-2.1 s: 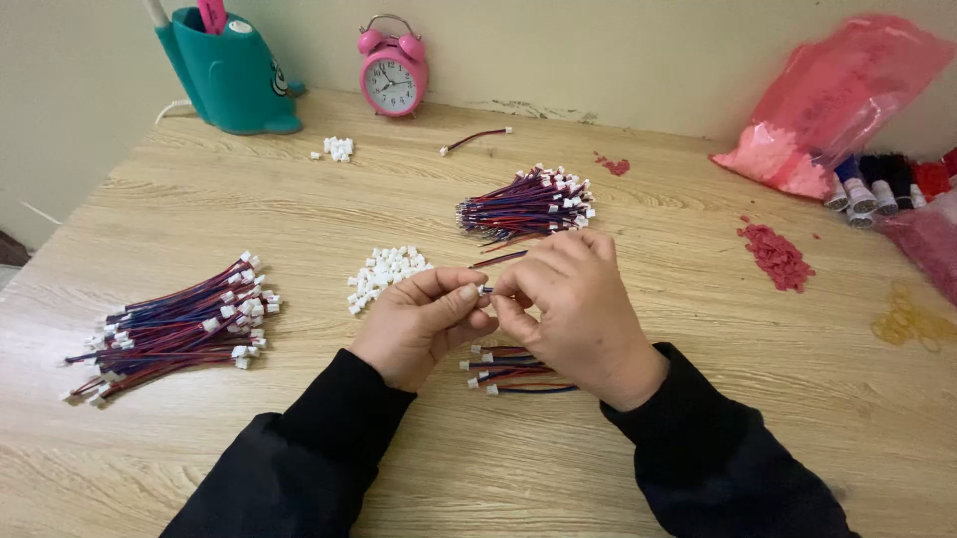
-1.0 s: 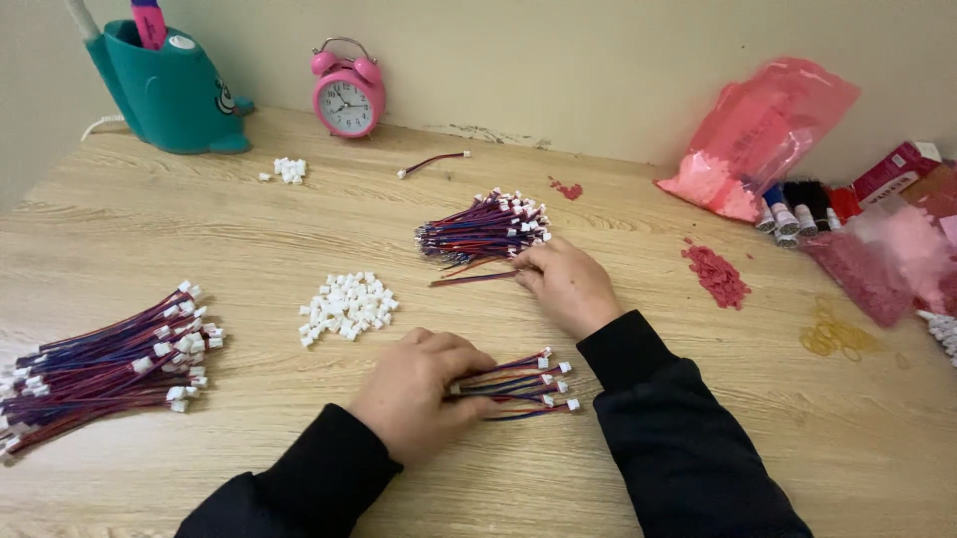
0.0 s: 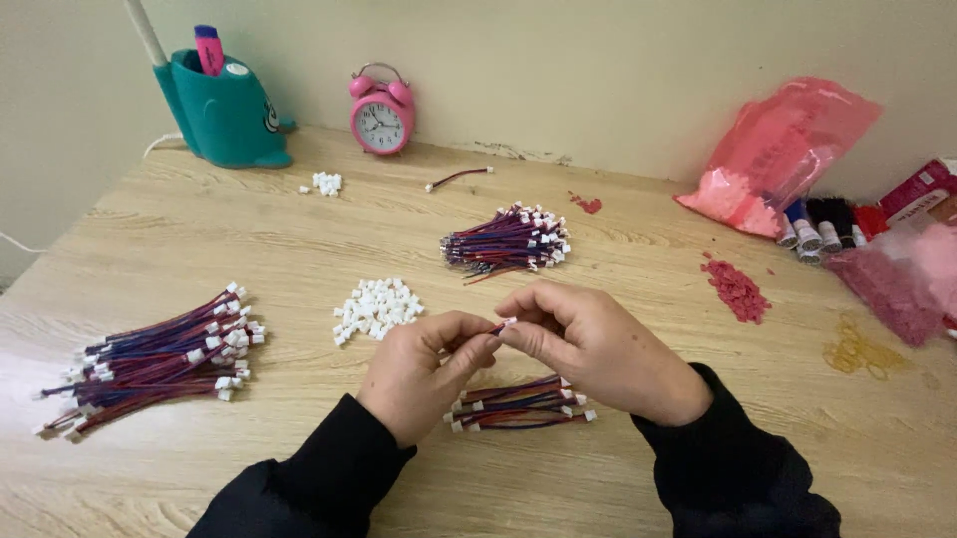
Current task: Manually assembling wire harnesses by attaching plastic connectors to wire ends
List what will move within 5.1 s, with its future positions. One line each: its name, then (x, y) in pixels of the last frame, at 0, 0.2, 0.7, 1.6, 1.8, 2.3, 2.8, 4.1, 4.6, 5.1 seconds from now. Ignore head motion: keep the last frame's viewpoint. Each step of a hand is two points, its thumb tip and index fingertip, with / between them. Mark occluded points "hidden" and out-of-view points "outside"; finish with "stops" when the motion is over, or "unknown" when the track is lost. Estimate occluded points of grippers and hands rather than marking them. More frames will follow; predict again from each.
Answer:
red and blue wire harness: (490, 330) (493, 322) (509, 314) (500, 322) (494, 323) (485, 322) (491, 330) (482, 345) stops
left hand: (495, 342)/(501, 339) (498, 342)/(505, 337) (465, 328)/(472, 330) (464, 326)/(464, 319) (473, 331)/(470, 325) (464, 321)/(468, 326) (475, 325)/(475, 324) (432, 323)/(444, 316) (447, 315)/(462, 311) (452, 319)/(466, 320)
right hand: (504, 332)/(496, 326) (498, 322)/(489, 319) (557, 290)/(548, 292) (511, 313)/(512, 328) (506, 314)/(507, 329) (497, 319)/(493, 330) (498, 327)/(494, 327) (488, 338)/(488, 345) stops

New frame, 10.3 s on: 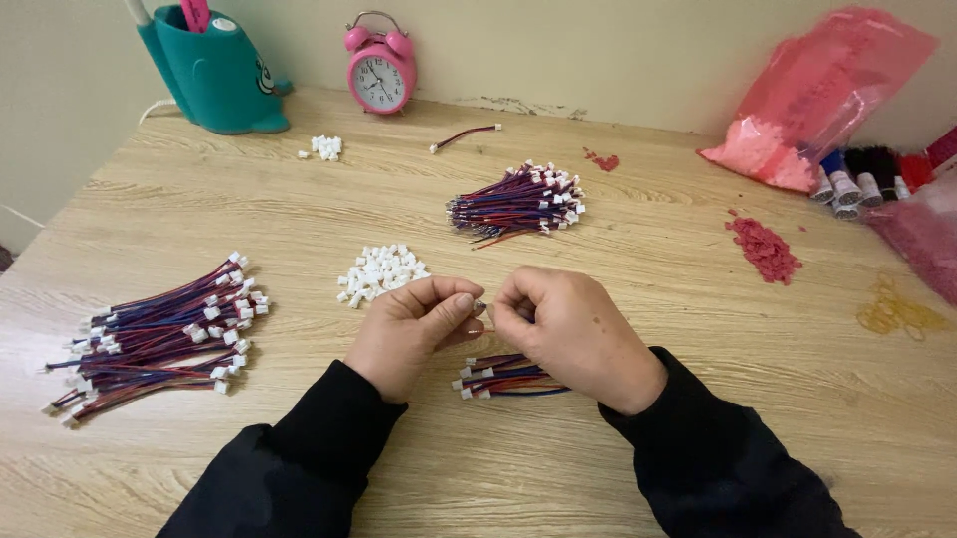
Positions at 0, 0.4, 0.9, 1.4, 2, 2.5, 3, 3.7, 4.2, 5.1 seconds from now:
red and blue wire harness: (490, 312) (486, 307) (487, 307) (474, 295) (470, 294) (476, 293) (477, 292) (478, 295) (507, 380) (507, 380)
small white plastic connector: (478, 305) (476, 302) (478, 302) (459, 291) (452, 290) (457, 294) (458, 292) (466, 296) (440, 370) (440, 370)
left hand: (472, 298)/(478, 290) (470, 293)/(476, 286) (476, 297)/(480, 295) (454, 280)/(462, 283) (448, 280)/(451, 267) (453, 283)/(458, 269) (454, 283)/(458, 269) (465, 287)/(464, 274) (481, 306)/(483, 329) (454, 283)/(449, 250)
right hand: (495, 310)/(501, 320) (492, 303)/(492, 316) (488, 301)/(494, 314) (475, 300)/(470, 296) (469, 309)/(468, 313) (486, 299)/(490, 307) (487, 291)/(491, 307) (483, 300)/(486, 305) (584, 223)/(573, 211) (579, 236)/(583, 221)

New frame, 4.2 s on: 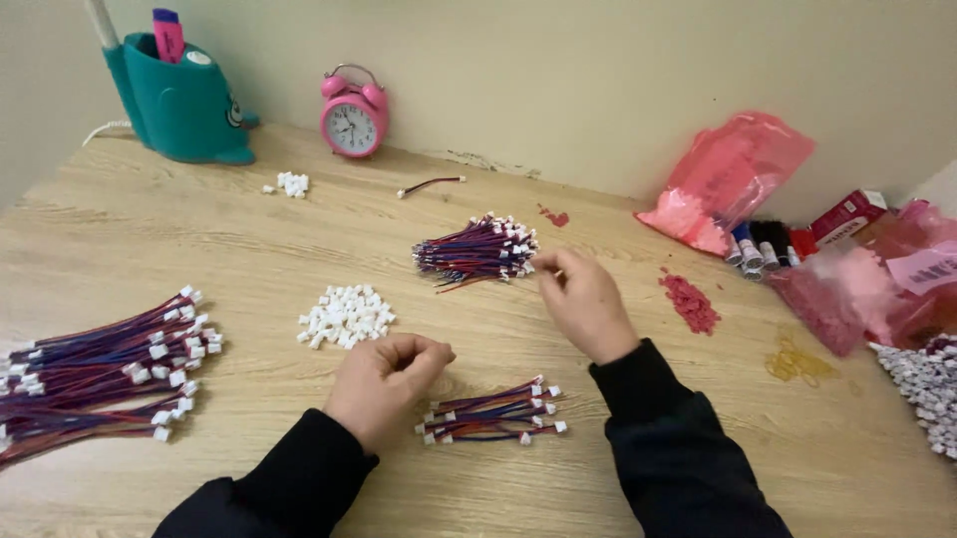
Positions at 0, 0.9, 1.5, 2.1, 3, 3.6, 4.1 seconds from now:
red and blue wire harness: hidden (486, 282) (431, 364) (476, 321) (460, 338) stops
left hand: (446, 350)/(447, 373) (428, 329)/(426, 298) (462, 363)/(479, 345) (416, 336)/(411, 358) (444, 343)/(443, 333) (451, 349)/(450, 345) (300, 328)/(302, 318)
right hand: (542, 275)/(532, 264) (541, 288)/(545, 275) (461, 367)/(455, 344) (515, 327)/(516, 290) (470, 337)/(467, 344) (474, 340)/(464, 326) (471, 342)/(475, 351)

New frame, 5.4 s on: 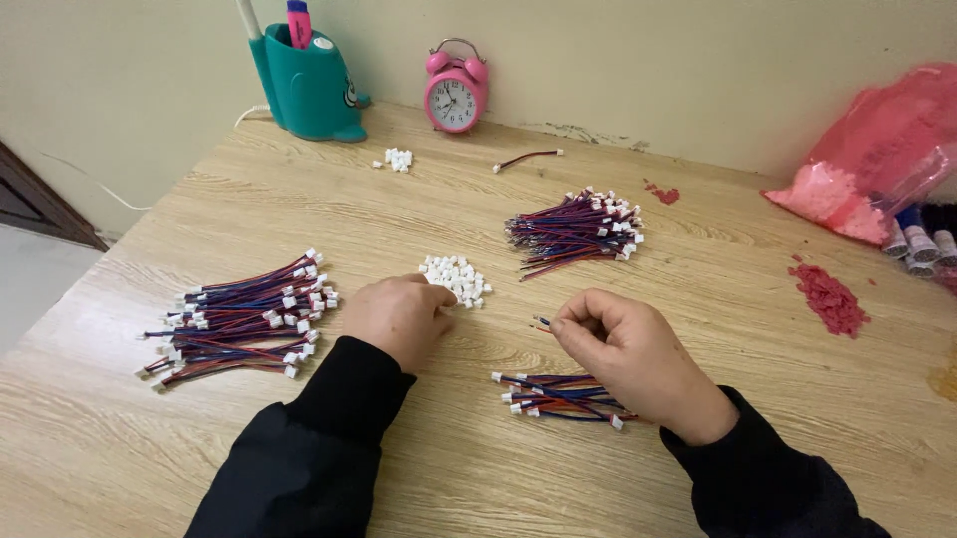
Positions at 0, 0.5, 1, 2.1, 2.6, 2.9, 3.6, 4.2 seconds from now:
left hand: (448, 321)/(449, 306) (463, 314)/(458, 313) (490, 288)/(482, 282) (521, 318)/(524, 315) (520, 311)/(527, 309) (529, 325)/(527, 310) (535, 330)/(535, 323) (534, 326)/(533, 320)

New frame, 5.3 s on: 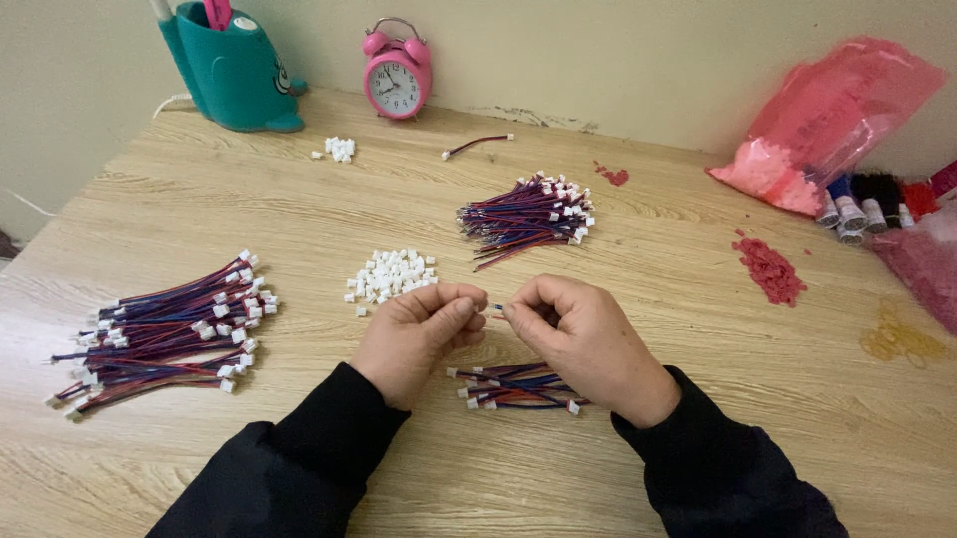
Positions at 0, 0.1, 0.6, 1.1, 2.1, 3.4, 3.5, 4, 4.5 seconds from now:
left hand: (473, 305)/(481, 298) (468, 303)/(477, 293) (475, 310)/(481, 290) (477, 311)/(482, 292) (476, 310)/(477, 289) (465, 304)/(464, 286) (465, 304)/(464, 286) (469, 304)/(466, 288) (475, 307)/(472, 291)
right hand: (511, 313)/(514, 324) (511, 312)/(513, 325) (507, 318)/(512, 331) (506, 320)/(512, 330) (506, 313)/(492, 316) (502, 313)/(508, 323) (502, 312)/(508, 322) (503, 311)/(509, 324) (495, 312)/(496, 321)

